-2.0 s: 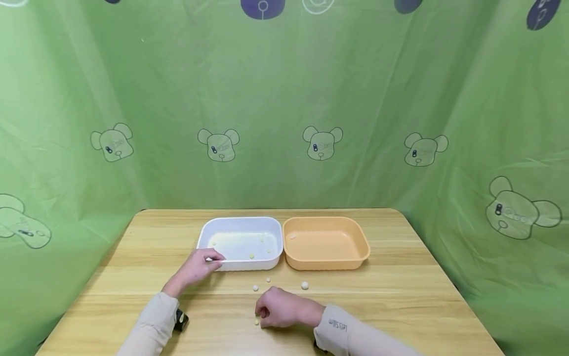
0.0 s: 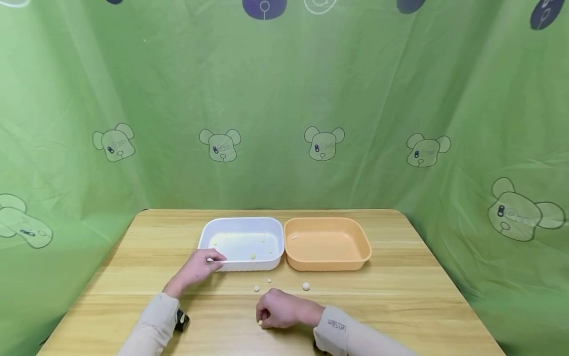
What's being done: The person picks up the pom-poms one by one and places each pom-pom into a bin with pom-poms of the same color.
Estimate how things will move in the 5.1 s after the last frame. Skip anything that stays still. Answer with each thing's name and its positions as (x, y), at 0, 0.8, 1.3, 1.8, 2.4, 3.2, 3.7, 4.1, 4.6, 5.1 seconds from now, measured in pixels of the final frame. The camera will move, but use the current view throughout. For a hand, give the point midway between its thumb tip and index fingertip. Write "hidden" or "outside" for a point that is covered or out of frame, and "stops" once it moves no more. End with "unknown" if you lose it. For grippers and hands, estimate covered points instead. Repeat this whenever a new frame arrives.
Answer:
small yellow pom-pom: (260, 322) (272, 303) (282, 288) (287, 274) (281, 260) (273, 247) (268, 243) (265, 242) (262, 242) (259, 242)
right hand: (275, 321) (285, 302) (296, 288) (300, 275) (296, 259) (287, 247) (283, 244) (280, 243) (276, 242) (274, 242)

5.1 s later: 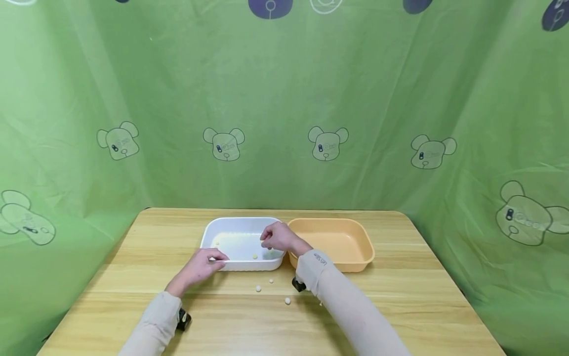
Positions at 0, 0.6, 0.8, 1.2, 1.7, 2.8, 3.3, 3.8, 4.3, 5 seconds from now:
small yellow pom-pom: (262, 242) (253, 249) stops
left hand: (242, 262) (242, 262) (243, 262) (242, 262) (246, 259) (274, 283) (277, 287) (275, 289) (275, 291) (279, 285)
right hand: (276, 243) (277, 239) (278, 239) (285, 240) (303, 238) (356, 256) (360, 262) stops

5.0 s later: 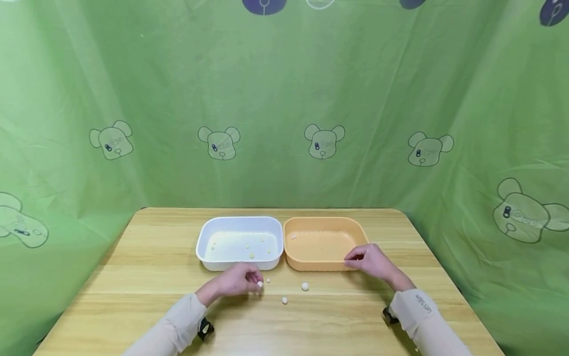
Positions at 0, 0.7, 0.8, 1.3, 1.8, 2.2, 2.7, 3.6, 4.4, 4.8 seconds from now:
medium white pom-pom: (260, 284) (271, 264) (273, 262) (281, 257) (287, 248) (292, 243) (298, 240) hidden hidden hidden
left hand: (275, 284) (287, 265) (289, 263) (297, 256) (303, 249) (307, 245) (313, 242) (311, 238) (294, 252) (288, 267)

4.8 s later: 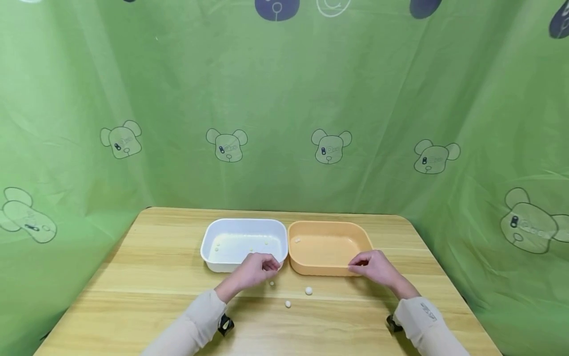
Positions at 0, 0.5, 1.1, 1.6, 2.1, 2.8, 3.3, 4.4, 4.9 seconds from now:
small white pom-pom: (272, 283) (272, 283) (272, 283) (273, 291) (274, 295) (276, 293) (280, 285) (294, 259) (300, 250)
left hand: (293, 270) (287, 281) (286, 285) (287, 292) (289, 295) (291, 293) (294, 284) (309, 258) (314, 250)

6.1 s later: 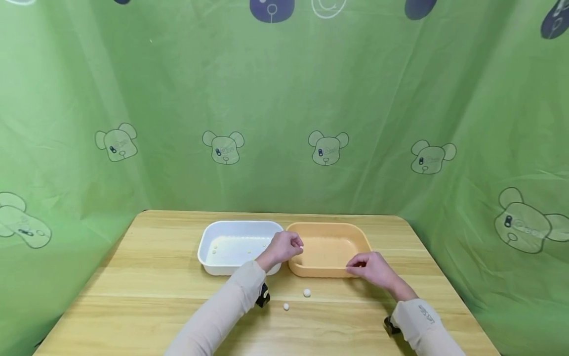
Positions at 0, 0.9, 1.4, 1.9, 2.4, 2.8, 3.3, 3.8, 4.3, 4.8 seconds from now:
left hand: (315, 248) (319, 246) (313, 243) (309, 257) (306, 281) (303, 295) (302, 302) (301, 305) stops

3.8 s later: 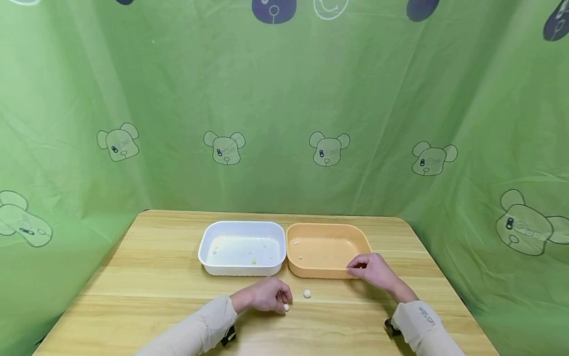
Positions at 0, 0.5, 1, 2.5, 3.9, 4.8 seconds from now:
medium white pom-pom: (286, 307) (287, 307) (287, 307) (290, 287) (292, 253) (307, 247)
left hand: (302, 306) (301, 308) (301, 308) (305, 288) (308, 253) (322, 249)

